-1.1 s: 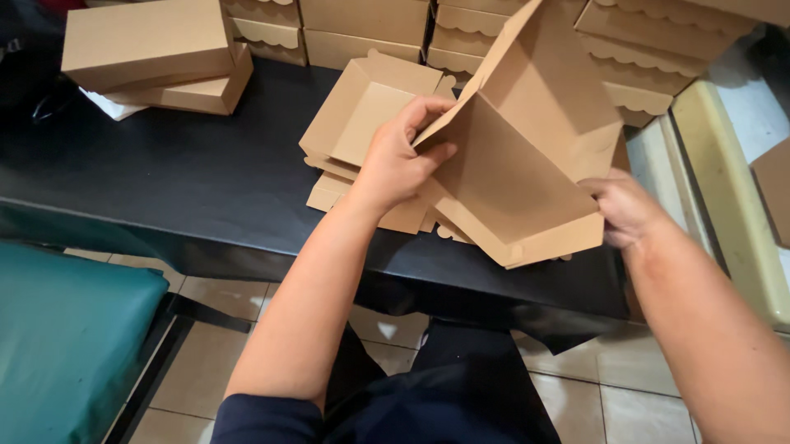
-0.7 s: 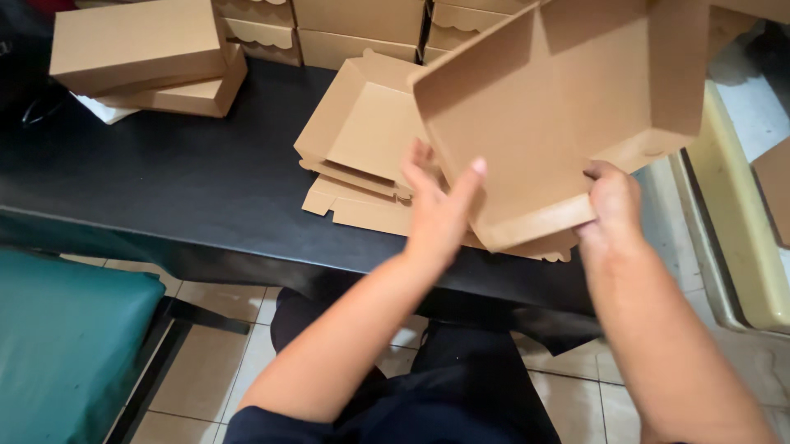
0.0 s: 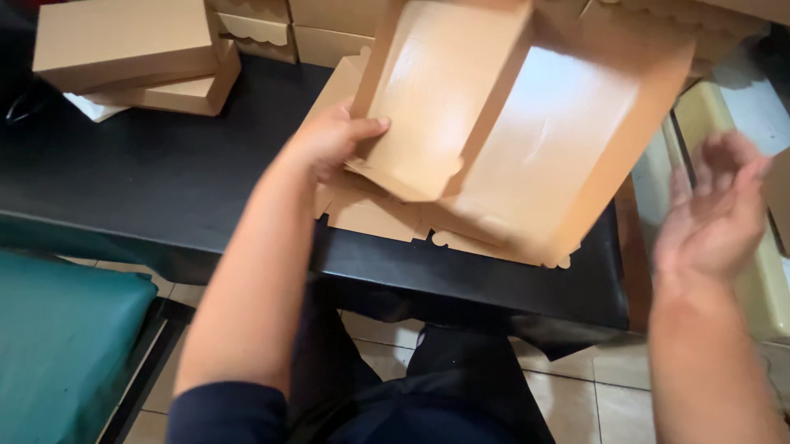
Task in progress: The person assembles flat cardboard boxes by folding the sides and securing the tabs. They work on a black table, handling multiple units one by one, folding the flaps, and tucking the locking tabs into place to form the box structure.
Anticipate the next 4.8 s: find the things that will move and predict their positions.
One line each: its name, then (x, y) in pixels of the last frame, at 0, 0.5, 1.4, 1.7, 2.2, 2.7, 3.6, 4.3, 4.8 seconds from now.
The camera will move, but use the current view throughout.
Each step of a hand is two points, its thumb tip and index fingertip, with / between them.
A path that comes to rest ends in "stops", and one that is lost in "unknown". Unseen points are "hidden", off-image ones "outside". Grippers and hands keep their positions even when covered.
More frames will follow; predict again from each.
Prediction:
brown cardboard clamshell box: (506, 123) (506, 177) (499, 138) (498, 139) (499, 136) (498, 135) (498, 131) (497, 175) (497, 185)
left hand: (389, 120)/(394, 104) (416, 57)/(437, 65) (451, 103)/(459, 116) (445, 102)/(454, 113) (447, 102)/(456, 111) (461, 121)/(458, 109) (416, 102)/(426, 84) (386, 149)/(424, 130) (389, 197)/(386, 161)
right hand: (758, 166)/(727, 136) (573, 144)/(557, 139) (554, 132)/(537, 129) (553, 133)/(536, 128) (543, 142)/(534, 127) (544, 132)/(533, 124) (583, 138)/(572, 124) (557, 169)/(557, 147) (575, 182)/(569, 147)

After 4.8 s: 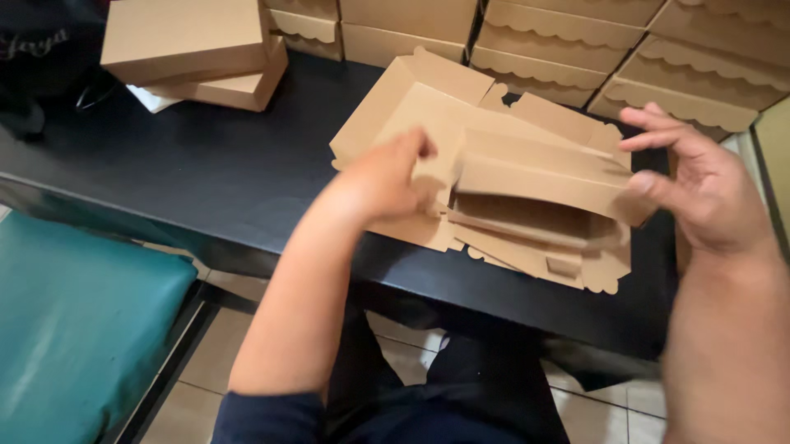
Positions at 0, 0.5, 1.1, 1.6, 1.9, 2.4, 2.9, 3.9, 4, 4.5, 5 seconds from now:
brown cardboard clamshell box: (543, 187) (543, 174) (545, 172) (523, 162) (511, 170) (516, 153) (519, 123) (516, 114) (517, 113) (522, 124) (544, 152)
left hand: (427, 193)/(426, 156) (472, 205)/(457, 178) (481, 170)/(464, 151) (468, 166)/(451, 153) (543, 251)/(517, 209) (551, 245)/(510, 178) (547, 197)/(549, 165) (552, 177)/(553, 146) (556, 179)/(557, 145) (542, 202)/(525, 142) (500, 171)/(459, 61)
right hand: (632, 190)/(628, 152) (591, 198)/(593, 149) (592, 205)/(589, 152) (564, 223)/(557, 163) (541, 219)/(532, 160) (562, 201)/(573, 150) (565, 163)/(578, 123) (565, 155)/(575, 122) (568, 154)/(576, 123) (551, 200)/(590, 123) (599, 216)/(625, 123)

